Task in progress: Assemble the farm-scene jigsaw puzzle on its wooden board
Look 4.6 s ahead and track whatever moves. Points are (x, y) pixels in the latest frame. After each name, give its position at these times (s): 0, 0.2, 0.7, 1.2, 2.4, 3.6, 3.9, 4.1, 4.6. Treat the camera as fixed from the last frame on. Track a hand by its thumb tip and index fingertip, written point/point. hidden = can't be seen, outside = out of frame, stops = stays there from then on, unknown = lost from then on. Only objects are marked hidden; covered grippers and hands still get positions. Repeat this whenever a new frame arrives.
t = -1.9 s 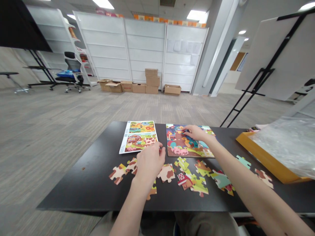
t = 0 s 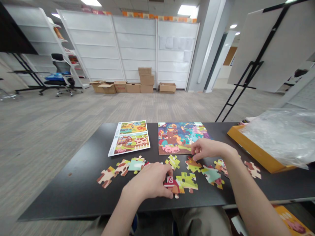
cream puzzle piece with brown cow spots: (156, 173) (156, 173) (156, 173) (156, 172) (163, 150) (171, 149) (175, 149) (173, 148) (165, 146)
left hand: (171, 198)/(171, 178) (174, 198)/(172, 177) (139, 160)/(137, 156) (157, 182)/(157, 164) (163, 156)/(161, 139) (166, 152)/(167, 153) (173, 156)/(173, 157) (172, 155)/(172, 153) (162, 151)/(161, 151)
right hand: (195, 160)/(194, 157) (191, 160)/(193, 158) (182, 157)/(186, 157) (176, 155)/(180, 156) (170, 150)/(171, 154) (171, 154)/(174, 153) (179, 146)/(181, 143) (178, 146)/(180, 142) (170, 148)/(169, 142)

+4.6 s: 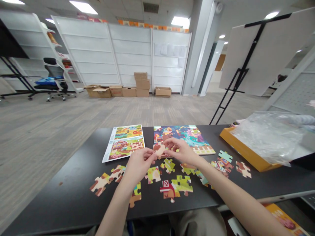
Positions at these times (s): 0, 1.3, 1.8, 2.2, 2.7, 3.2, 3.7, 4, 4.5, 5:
cream puzzle piece with brown cow spots: (159, 149) (184, 131) (198, 131) (198, 132) (204, 125) (200, 137) stops
left hand: (157, 155)/(156, 155) (162, 154)/(163, 154) (162, 156)/(163, 156) (170, 170)/(172, 168) (169, 169)/(170, 168) (168, 168)/(169, 168) stops
right hand: (165, 152)/(164, 146) (187, 131)/(188, 129) (201, 129)/(202, 129) (200, 130)/(201, 130) (206, 125)/(208, 125) (200, 136)/(202, 136) (200, 137)/(203, 136) (201, 137)/(202, 136) (201, 137)/(203, 136) (204, 132)/(204, 135)

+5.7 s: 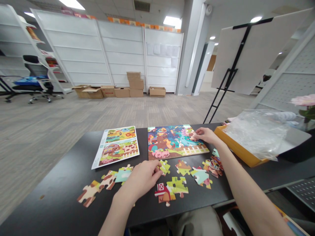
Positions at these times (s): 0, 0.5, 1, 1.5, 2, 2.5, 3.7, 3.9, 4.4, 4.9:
cream puzzle piece with brown cow spots: (193, 136) (189, 136) (188, 136) (189, 135) (187, 136) (187, 135) (186, 138) stops
light blue puzzle piece with green and red edges: (200, 176) (200, 176) (200, 176) (200, 176) (200, 176) (200, 176) (170, 163) (161, 165) (149, 159) (153, 155)
left hand: (160, 171)/(162, 171) (160, 170)/(162, 170) (159, 168)/(160, 170) (139, 159)/(138, 160) (132, 159)/(132, 159) (188, 176)/(185, 172) (170, 174)/(171, 152) (159, 175)/(162, 154) (145, 161)/(142, 151) (150, 159)/(149, 152)
right hand: (193, 136)/(196, 134) (188, 136)/(190, 136) (189, 137)/(190, 138) (189, 132)/(190, 131) (189, 133)/(189, 131) (188, 133)/(188, 132) (177, 141)/(175, 143) (161, 159)/(161, 160) (152, 155)/(154, 153) (158, 150)/(160, 148)

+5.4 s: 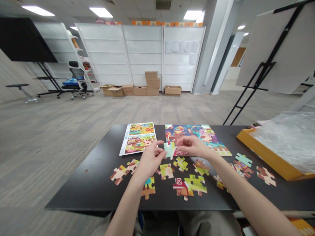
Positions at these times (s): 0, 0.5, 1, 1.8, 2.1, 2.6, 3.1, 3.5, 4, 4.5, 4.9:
light blue puzzle piece with green and red edges: (170, 149) (169, 149) (174, 131) (187, 127) (187, 130) (181, 131) (179, 140) (180, 153) (175, 147) (177, 147) (173, 142)
left hand: (166, 152)/(165, 144) (164, 152)/(164, 145) (161, 152)/(163, 144) (162, 154)/(165, 148) (162, 155)/(164, 151) (170, 158)/(172, 154) unknown
right hand: (177, 150)/(177, 147) (175, 151)/(175, 148) (175, 132)/(179, 131) (189, 124)/(190, 124) (189, 128)/(191, 127) (185, 129)/(187, 129) (182, 136)/(182, 136) (177, 145)/(175, 144) (179, 145)/(176, 142) (178, 140)/(178, 140) (177, 144)/(177, 141)

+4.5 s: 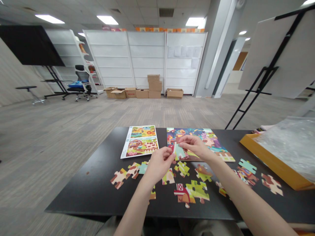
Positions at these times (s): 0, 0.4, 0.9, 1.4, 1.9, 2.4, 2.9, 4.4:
light blue puzzle piece with green and red edges: (179, 151) (175, 146) (176, 149) (177, 152) (178, 153) (196, 132) (191, 129) (190, 130)
left hand: (176, 155)/(175, 155) (176, 151)/(173, 154) (174, 155)/(174, 155) (175, 155)/(175, 159) (172, 156)/(173, 160) (166, 159)/(166, 156) (166, 160)/(166, 157) (168, 158)/(169, 158)
right hand: (179, 145)/(179, 144) (179, 148)/(179, 145) (180, 146)/(179, 144) (182, 150)/(183, 148) (182, 150)/(184, 149) (197, 128)/(199, 129) (192, 128)/(194, 127) (190, 132)/(188, 130)

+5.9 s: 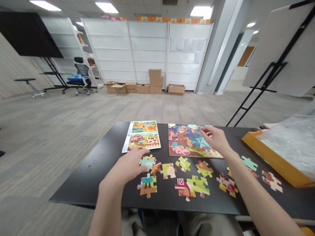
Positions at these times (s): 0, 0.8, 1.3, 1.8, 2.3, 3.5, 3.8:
light blue puzzle piece with green foliage: (148, 162) (154, 160) (174, 150) (184, 147) (193, 135) (212, 135) (214, 135)
left hand: (145, 168)/(149, 153) (157, 160)/(159, 153) (171, 145)/(163, 146) (180, 143)/(175, 142) (175, 142)/(172, 138) (173, 149)/(173, 143) (172, 150)/(173, 143)
right hand: (201, 131)/(199, 133) (197, 134)/(195, 136) (183, 152)/(180, 144) (180, 152)/(179, 143) (193, 140)/(190, 133) (211, 138)/(209, 131) (213, 137)/(212, 130)

